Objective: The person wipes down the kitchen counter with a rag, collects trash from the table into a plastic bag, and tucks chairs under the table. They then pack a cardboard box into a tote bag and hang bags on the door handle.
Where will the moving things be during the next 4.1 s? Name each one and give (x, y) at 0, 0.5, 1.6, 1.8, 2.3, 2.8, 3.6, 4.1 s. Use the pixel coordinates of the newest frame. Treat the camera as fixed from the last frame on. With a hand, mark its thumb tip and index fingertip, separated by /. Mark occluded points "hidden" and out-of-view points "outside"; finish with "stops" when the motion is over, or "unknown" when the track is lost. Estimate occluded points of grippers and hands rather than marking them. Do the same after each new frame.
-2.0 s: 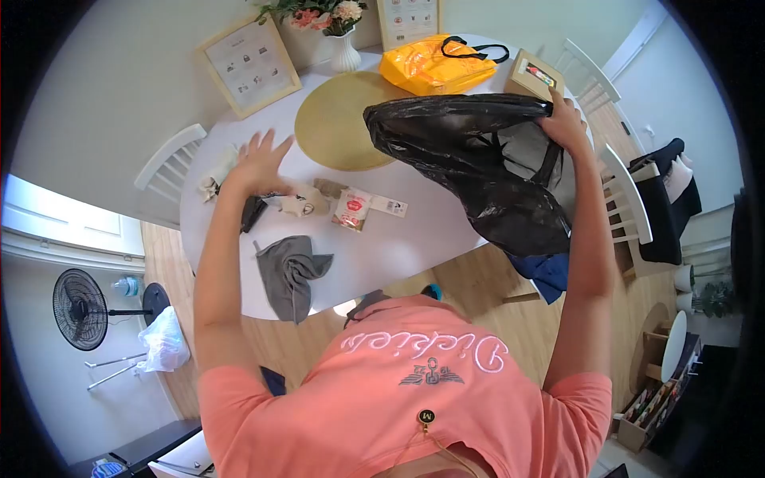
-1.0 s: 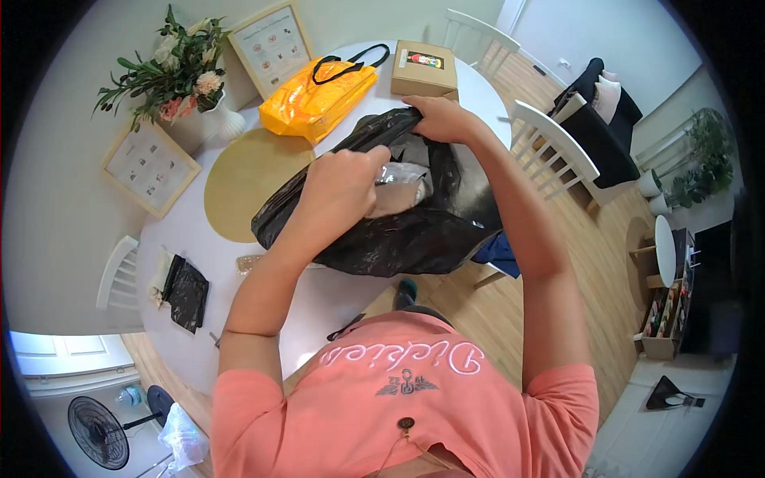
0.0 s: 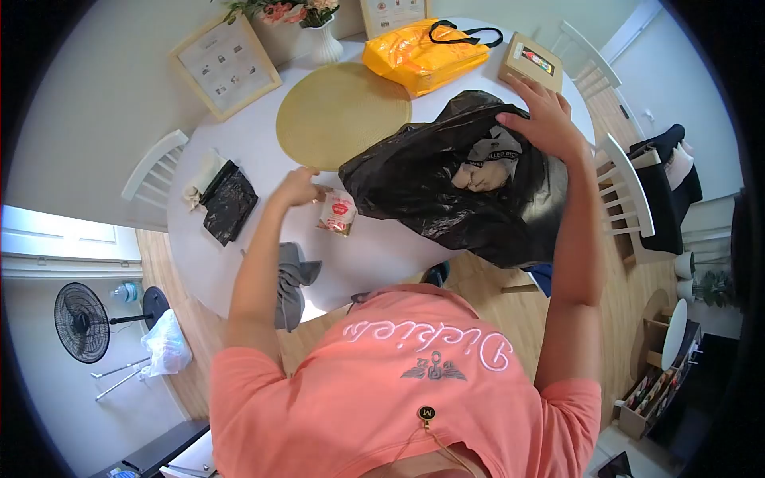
black plastic trash bag: (448, 179) (447, 191) (504, 188) (506, 187) (489, 182) (487, 143) (509, 150) (529, 139)
red and white snack wrappers: (337, 212) (337, 215) hidden hidden (469, 197) hidden hidden hidden
left hand: (323, 189)/(318, 172) (337, 214)/(333, 198) (520, 190)/(513, 181) (514, 195)/(509, 184) (413, 224)/(415, 208) (496, 229)/(514, 211) (499, 124)/(500, 114) (498, 95)/(504, 94)
right hand: (503, 117)/(514, 77) (520, 167)/(531, 125) (602, 223)/(600, 205) (598, 219)/(597, 205) (593, 190)/(593, 161) (487, 223)/(495, 183) (546, 165)/(553, 136) (581, 219)/(585, 179)

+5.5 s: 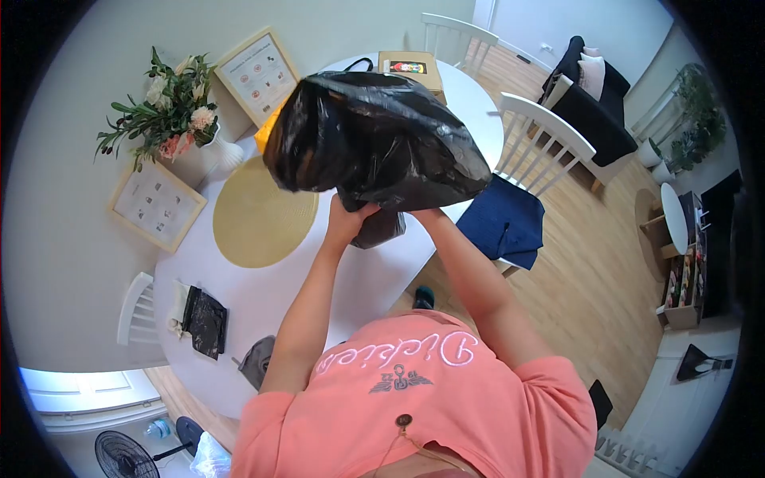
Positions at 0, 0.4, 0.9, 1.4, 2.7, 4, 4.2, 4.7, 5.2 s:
black plastic trash bag: (373, 149) (352, 177) (356, 181) (435, 300) (643, 341) (697, 344) (705, 350) (710, 350) (708, 362)
left hand: (379, 203)/(371, 181) (384, 221)/(387, 206) (365, 216)/(368, 224) (412, 301)/(414, 297) (624, 321)/(631, 314) (697, 336)/(697, 341) (709, 341)/(709, 344) (715, 344)/(713, 347) (705, 362)/(705, 365)
right hand: (371, 182)/(375, 173) (343, 216)/(349, 206) (411, 269)/(407, 243) (441, 298)/(431, 279) (656, 372)/(657, 368) (707, 343)/(707, 342) (710, 350)/(711, 350) (712, 352)/(712, 353) (707, 366)/(705, 368)

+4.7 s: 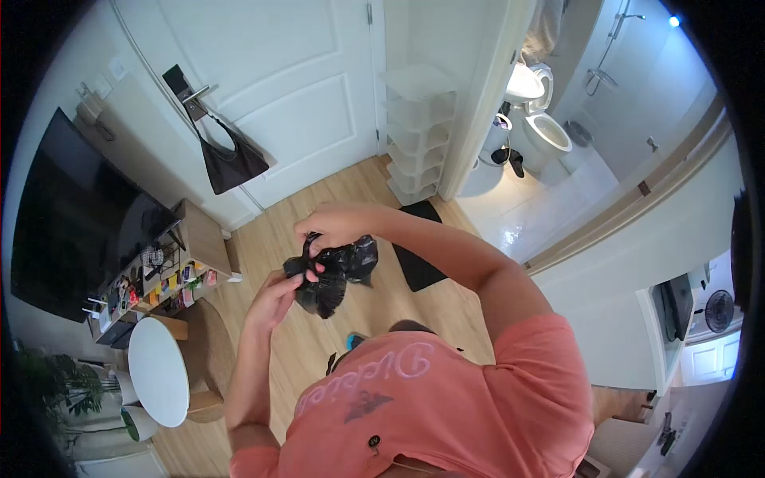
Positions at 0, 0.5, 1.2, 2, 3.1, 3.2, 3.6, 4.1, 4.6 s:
black plastic trash bag: (329, 275) (262, 176) (244, 145) (223, 135) (240, 131) (242, 129) (243, 129) (221, 122) (205, 143)
dark brown shoulder bag: (232, 163) (232, 163) (232, 163) (232, 163) (226, 148) (222, 147) (225, 147) (216, 157) (208, 163)
left hand: (301, 278)/(312, 273) (277, 192)/(275, 181) (234, 140)/(235, 137) (210, 133)/(207, 132) (206, 162)/(206, 163) (203, 161)/(201, 162) (228, 158)/(228, 156) (229, 164)/(228, 162) (221, 170)/(220, 169)
right hand: (313, 252)/(306, 243) (272, 172)/(279, 171) (246, 133)/(245, 133) (225, 144)/(224, 142) (235, 126)/(239, 125) (236, 125)/(240, 124) (235, 127)/(239, 125) (220, 109)/(223, 110) (199, 140)/(200, 136)

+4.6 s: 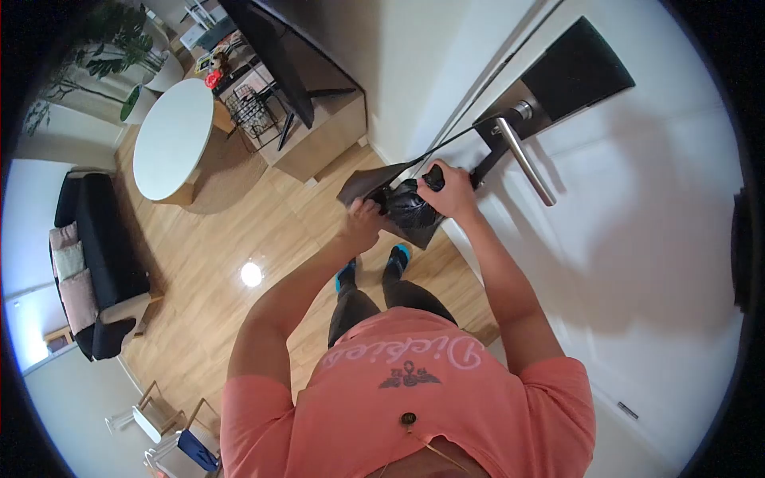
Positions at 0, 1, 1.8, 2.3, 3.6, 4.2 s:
black plastic trash bag: (412, 203) (399, 220) hidden hidden hidden hidden
dark brown shoulder bag: (385, 201) (395, 211) (414, 194) (344, 213) hidden hidden
left hand: (379, 232)/(384, 222) (380, 239)/(382, 236) (367, 261)/(369, 249) (230, 293)/(222, 280) (167, 404)/(170, 405) (190, 463)/(194, 463)
right hand: (420, 179)/(432, 171) (402, 215)/(410, 211) (422, 198)/(430, 178) (235, 263)/(238, 249) (137, 255)/(141, 252) (150, 371)/(150, 367)

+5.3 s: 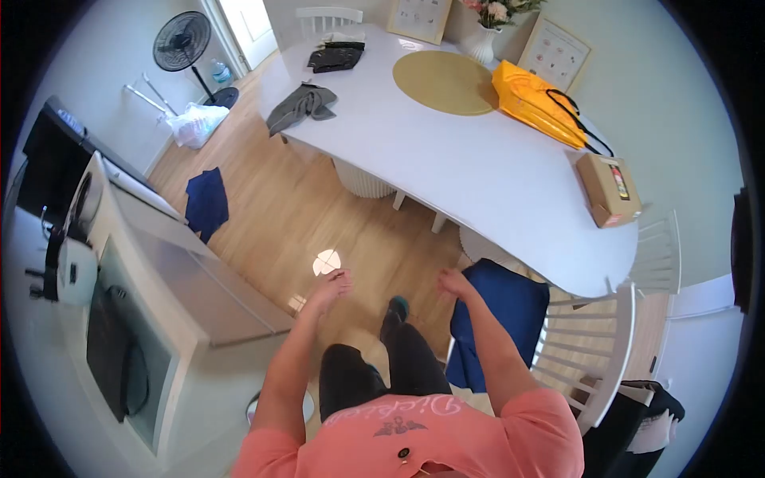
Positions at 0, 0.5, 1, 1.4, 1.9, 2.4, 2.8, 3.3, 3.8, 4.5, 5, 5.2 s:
white plastic stool: (421, 209) (423, 185) (385, 195) (339, 219) (330, 224) (311, 248) (304, 267) (295, 282) hidden hidden hidden hidden
white plastic stool: hidden hidden hidden (443, 168) (437, 184) (434, 239) (427, 304) (353, 272) (275, 262) (301, 267) (392, 225) hidden
left hand: (345, 278)/(348, 274) (400, 188)/(410, 193) (354, 200)/(364, 196) (301, 226)/(311, 220) (294, 228)/(303, 225) (280, 256)/(287, 258) (278, 279)/(286, 280) (272, 312)/(289, 311) (259, 321)/(276, 316) (269, 272)/(285, 272) (371, 203)/(377, 208) (395, 198)/(400, 203)
right hand: (439, 270)/(437, 270) (460, 187)/(466, 178) (460, 182)/(450, 192) (479, 151)/(472, 149) (467, 193)/(463, 183) unknown

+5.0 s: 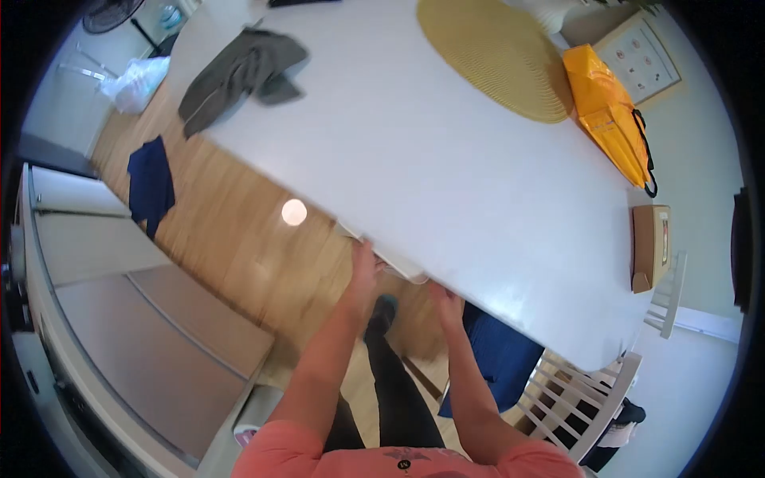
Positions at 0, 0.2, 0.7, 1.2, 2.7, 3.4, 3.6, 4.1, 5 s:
yellow tote bag with black handles: (607, 114) (607, 114) (607, 114) (607, 114) (560, 225) (588, 236) (654, 282) outside outside
cardboard box with cartoon sticker: (650, 247) (650, 247) (650, 247) (650, 247) (661, 248) (697, 371) (632, 465) outside outside
left hand: (368, 232)/(372, 229) (400, 216)/(403, 216) (385, 263)/(380, 256) (286, 275)/(291, 272) (590, 126)/(578, 121) (638, 156)/(632, 151) (736, 262)/(735, 259) unknown
right hand: (433, 285)/(439, 275) (452, 317)/(460, 304) (416, 364)/(401, 351) (591, 199)/(568, 189) (658, 262)/(650, 265) (670, 419)/(666, 410) outside outside outside

